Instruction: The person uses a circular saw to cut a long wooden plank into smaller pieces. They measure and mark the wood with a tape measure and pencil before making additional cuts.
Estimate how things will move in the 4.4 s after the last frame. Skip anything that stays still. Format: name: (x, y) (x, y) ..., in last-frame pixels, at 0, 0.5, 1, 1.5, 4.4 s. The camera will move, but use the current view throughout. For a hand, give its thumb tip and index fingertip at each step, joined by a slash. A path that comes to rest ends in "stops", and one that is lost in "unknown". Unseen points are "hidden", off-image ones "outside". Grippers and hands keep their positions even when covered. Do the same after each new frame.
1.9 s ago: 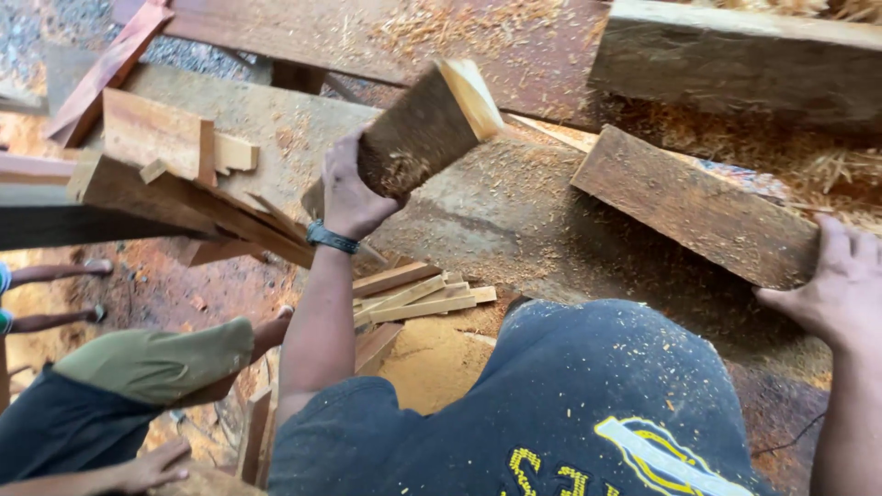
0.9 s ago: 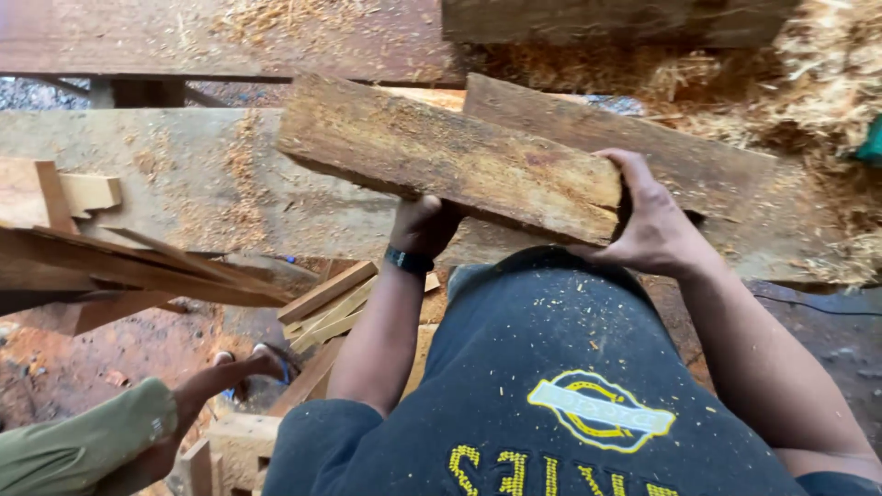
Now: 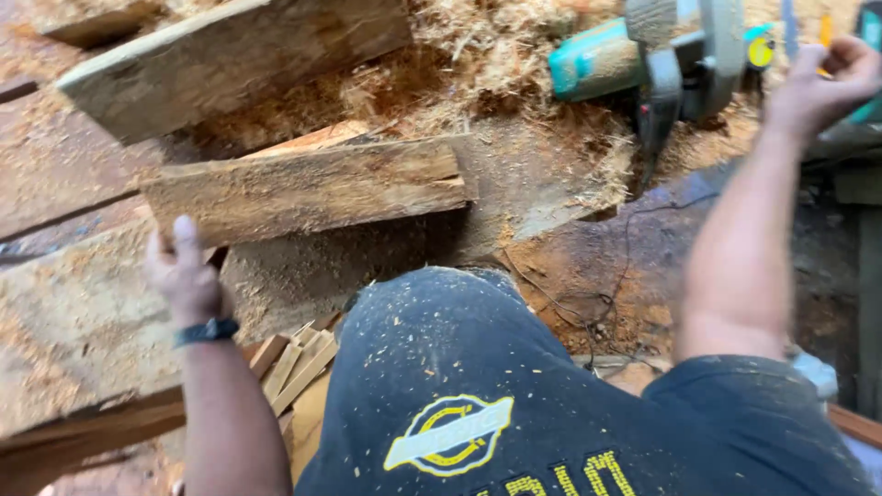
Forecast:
rough wooden plank with a split end: (310, 190) (386, 190) (401, 196) stops
black and orange tape measure: hidden hidden hidden (348, 297) (229, 252)
left hand: (179, 221)/(171, 218) (259, 240)/(248, 234) (421, 272)/(378, 186) (360, 321)/(356, 257) (215, 254)/(213, 270)

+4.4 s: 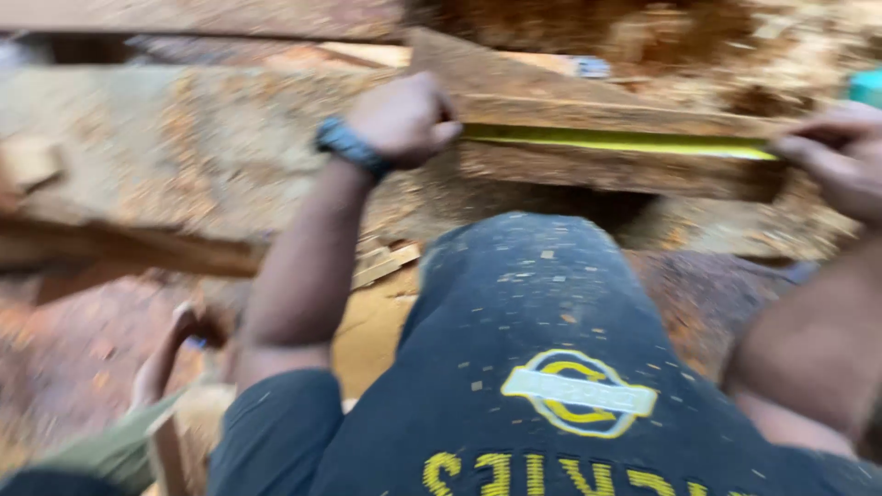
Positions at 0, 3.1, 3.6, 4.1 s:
left hand: (449, 125)/(436, 140) (460, 130)/(462, 143) (461, 130)/(459, 131) (446, 134)/(448, 130)

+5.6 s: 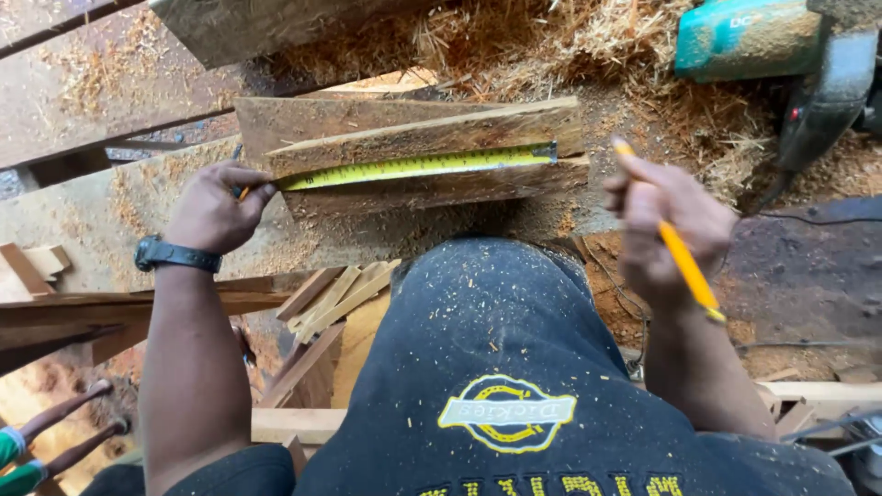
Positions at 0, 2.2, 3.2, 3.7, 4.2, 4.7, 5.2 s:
black and orange tape measure: (251, 189) hidden (284, 222) stops
yellow pencil: (671, 234) hidden (753, 257) (606, 183) (611, 192) (592, 171) (600, 203)
left hand: (273, 188)/(274, 184) (271, 104)/(241, 64) (521, 137)/(512, 83) (526, 135)/(511, 84) (527, 133)/(510, 86) (526, 133)/(507, 91) (524, 132)/(505, 97)

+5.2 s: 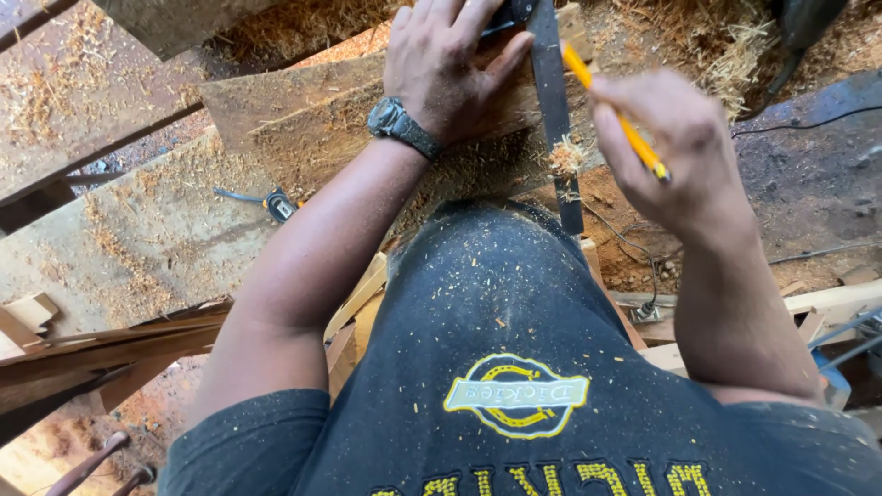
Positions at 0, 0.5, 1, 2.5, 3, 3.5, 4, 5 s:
rough wooden plank with a split end: (413, 103) (413, 103) (413, 103) (413, 103) (443, 97) (474, 88) (435, 88) (426, 77)
yellow pencil: (615, 113) (602, 108) (628, 77) (227, 225) stops
metal try square with black handle: (551, 90) (548, 86) (276, 14) (199, 177) stops
teal and grey circular saw: (813, 19) (813, 19) (813, 19) outside outside (629, 226) (572, 221) (585, 203)
left hand: (529, 38)/(502, 3) (526, 43)/outside outside/(337, 8) (347, 182)/(267, 104) (431, 158)/(413, 55) (423, 150)/(395, 28) (417, 148)/(382, 41) (412, 147)/(377, 39)
right hand: (601, 117)/(589, 96) (585, 127)/(578, 98) (582, 102)/(577, 75) outside outside (616, 315)/(635, 312) (557, 296)/(552, 320) (564, 292)/(603, 296)

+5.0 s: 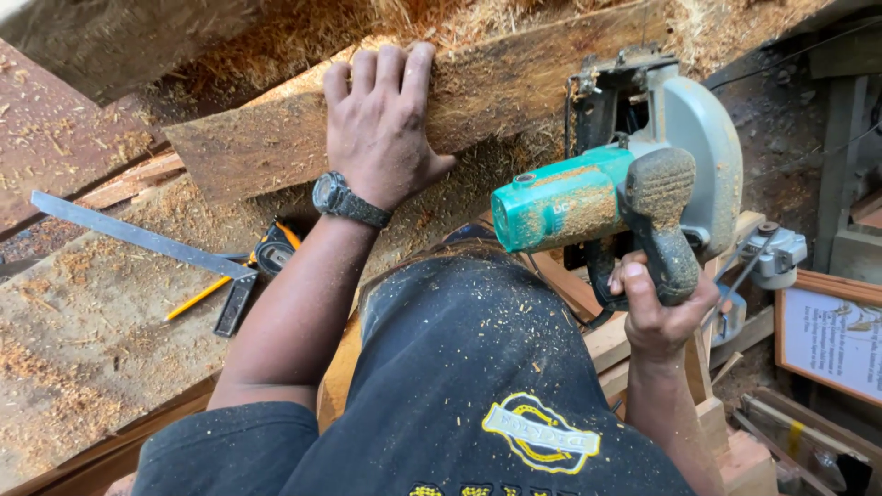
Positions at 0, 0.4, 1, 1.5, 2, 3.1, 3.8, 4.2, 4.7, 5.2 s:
rough wooden plank with a split end: (503, 83) (496, 84) (499, 80) (502, 82) (499, 83) (489, 84) (486, 80) stops
teal and grey circular saw: (637, 182) (633, 180) (634, 177) (640, 181) (639, 173) (640, 152) (639, 129) (642, 124) (642, 113) (649, 109)
right hand: (636, 267)/(678, 261) (629, 266)/(647, 268) (630, 264)/(670, 257) (635, 265)/(661, 263) (636, 261)/(670, 259) (636, 242)/(679, 238) (630, 218)/(638, 221) (630, 214)/(635, 215) (632, 205)/(637, 207) (650, 217)/(699, 203)

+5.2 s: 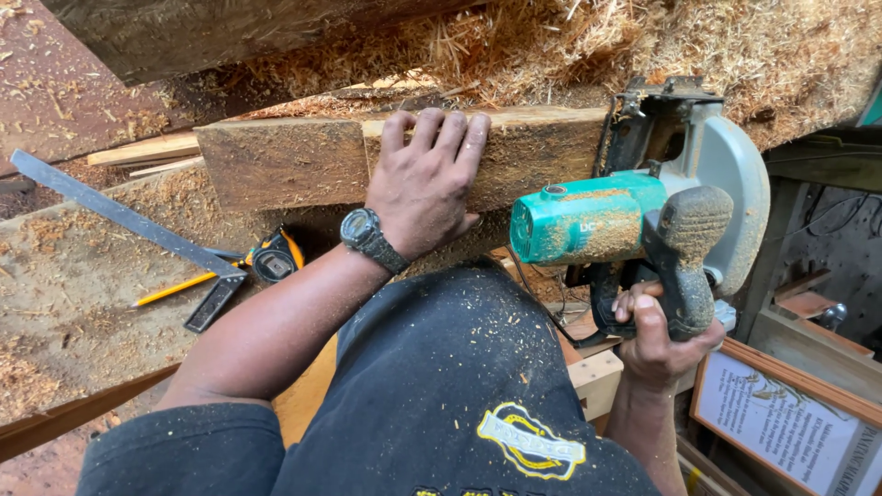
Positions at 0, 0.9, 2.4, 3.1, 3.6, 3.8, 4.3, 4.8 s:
rough wooden plank with a split end: (537, 156) (531, 150) (510, 150) (522, 152) (518, 159) (528, 162) (579, 153) (569, 185)
teal and grey circular saw: (664, 211) (671, 193) (703, 124) (721, 60) (770, 54) (822, 185) (719, 302) (689, 306)
left hand: (471, 221)/(479, 118) (471, 214)/(477, 114) (472, 211)/(474, 117) (472, 214)/(476, 117) (467, 222)/(472, 118) (469, 224)/(477, 117) (512, 199)/(569, 100) (520, 245)/(566, 136)
right hand: (646, 306)/(692, 306) (654, 289)/(700, 291) (686, 230)/(740, 236) (715, 157)/(766, 166) (848, 147)/(822, 100) (874, 292)/(846, 255) (719, 324)/(718, 320) (687, 326)/(680, 321)

